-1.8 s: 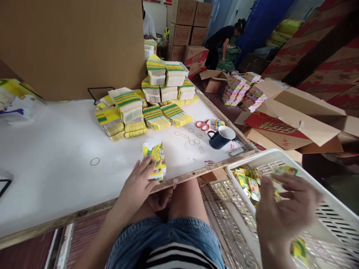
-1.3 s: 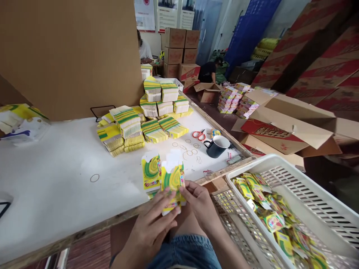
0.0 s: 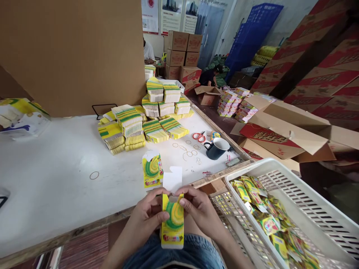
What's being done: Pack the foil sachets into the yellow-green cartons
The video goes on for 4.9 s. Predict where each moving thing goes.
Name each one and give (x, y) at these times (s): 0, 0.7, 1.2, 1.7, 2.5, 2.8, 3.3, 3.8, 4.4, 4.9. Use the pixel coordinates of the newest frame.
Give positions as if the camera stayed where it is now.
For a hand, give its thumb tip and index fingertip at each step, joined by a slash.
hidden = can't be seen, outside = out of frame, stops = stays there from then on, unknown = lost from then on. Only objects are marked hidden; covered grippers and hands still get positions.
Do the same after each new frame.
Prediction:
yellow-green carton: (173, 217) (171, 216) (183, 218) hidden hidden hidden hidden hidden hidden hidden
yellow-green carton: (152, 170) (152, 170) (152, 170) (154, 170) (165, 182) (164, 196) (163, 207) (167, 194) (175, 210) (174, 208)
left hand: (172, 212)/(170, 194) (171, 210)/(173, 191) (180, 209)/(180, 190) (151, 191)/(156, 179) (152, 202)/(159, 197) (152, 204)/(158, 185) (160, 199)/(169, 193) (165, 195)/(163, 184) (172, 210)/(168, 184) (173, 204)/(174, 187)
right hand: (180, 198)/(176, 197) (176, 205)/(174, 193) (194, 197)/(189, 195) (191, 186)/(189, 186) (178, 184)/(167, 191) (172, 204)/(163, 203) (174, 198)/(171, 181) (172, 195)/(170, 198) (180, 193)/(176, 186) (177, 200)/(175, 188)

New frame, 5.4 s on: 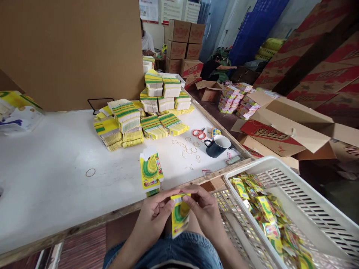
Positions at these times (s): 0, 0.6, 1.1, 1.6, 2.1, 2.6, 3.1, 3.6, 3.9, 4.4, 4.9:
yellow-green carton: (151, 170) (161, 180) (158, 207) (158, 196) (169, 207) (173, 217) (172, 212) (184, 230) hidden hidden hidden
left hand: (175, 202)/(180, 188) (154, 200)/(166, 194) (147, 210)/(168, 193) (157, 193)/(163, 185) (166, 209)/(162, 188) (171, 211)/(171, 193) (170, 207)/(170, 187) (184, 231)/(184, 203) (162, 216)/(164, 194) (151, 206)/(149, 177) (152, 195)/(152, 176)
right hand: (189, 194)/(185, 191) (179, 185)/(171, 188) (165, 209)/(159, 214) (165, 204)/(164, 217) (176, 202)/(172, 188) (187, 196)/(175, 193) (177, 201)/(173, 190) (190, 208)/(188, 203) unknown

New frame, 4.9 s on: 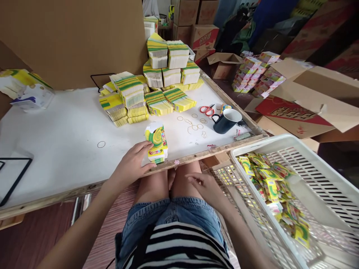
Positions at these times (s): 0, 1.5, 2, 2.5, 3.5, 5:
yellow-green carton: (156, 141) (174, 155) (167, 163) (171, 159) (174, 177) hidden
yellow-green carton: hidden (153, 135) (153, 135) (153, 135) (153, 135) (173, 153)
left hand: (155, 161)/(155, 145) (162, 168)/(162, 148) (163, 160)/(171, 150) (170, 155)/(171, 156) (170, 170)/(173, 156) (161, 166)/(162, 145)
right hand: (190, 179)/(184, 178) (180, 155)/(179, 162) (170, 161)/(169, 159) (175, 158)/(175, 166) (182, 162)/(176, 158) (175, 155)/(169, 155)

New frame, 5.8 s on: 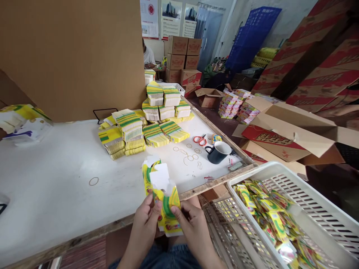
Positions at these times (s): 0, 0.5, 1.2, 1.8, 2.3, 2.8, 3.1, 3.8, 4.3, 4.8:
yellow-green carton: (166, 203) (173, 231) (171, 223) (201, 196) hidden hidden hidden hidden hidden hidden
yellow-green carton: (149, 173) (149, 173) (149, 173) (149, 173) (150, 179) (151, 175) (150, 175) (150, 177) (148, 176) (152, 180)
left hand: (164, 200)/(161, 189) (169, 227)/(167, 198) (169, 217)/(172, 194) (168, 205)/(169, 183) (155, 199)/(159, 184) (151, 192)/(156, 187) (148, 195)/(155, 187) (147, 199)/(156, 189) (141, 194)/(149, 188) (141, 190)/(148, 187)
right hand: (171, 206)/(169, 213) (180, 207)/(177, 210) (176, 211)/(173, 198) (219, 196)/(218, 190) (186, 195)/(183, 198) (174, 190)/(170, 191) (161, 183)/(161, 171) (161, 183)/(159, 171) (169, 178)/(164, 190) (155, 193)/(156, 202)

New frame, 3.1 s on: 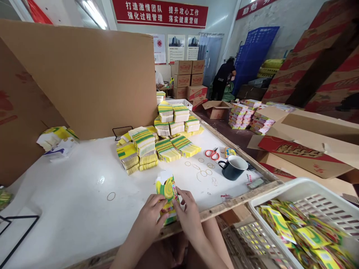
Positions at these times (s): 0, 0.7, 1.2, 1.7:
left hand: (165, 213)/(171, 204) (164, 217)/(172, 206) (159, 210)/(166, 205) (159, 206)/(165, 203)
right hand: (177, 200)/(176, 187) (176, 200)/(174, 187) (185, 194)/(181, 207) (172, 210)/(173, 220)

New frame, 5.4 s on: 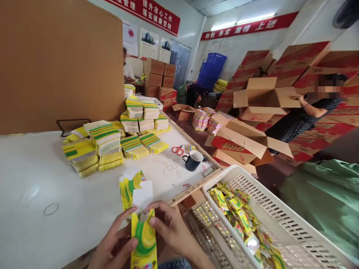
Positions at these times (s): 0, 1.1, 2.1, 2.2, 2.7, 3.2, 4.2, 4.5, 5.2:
yellow-green carton: (135, 187) (135, 187) (135, 187) (137, 186) (139, 186) (136, 208) (148, 227) (146, 228) (165, 215)
left hand: (135, 232)/(134, 209) (141, 231)/(144, 206) (150, 214)/(148, 192) (143, 211)/(142, 191) (136, 211)/(141, 201) (136, 210)/(147, 195) (148, 234)/(139, 200) (146, 230)/(148, 210) (159, 229)/(157, 202)

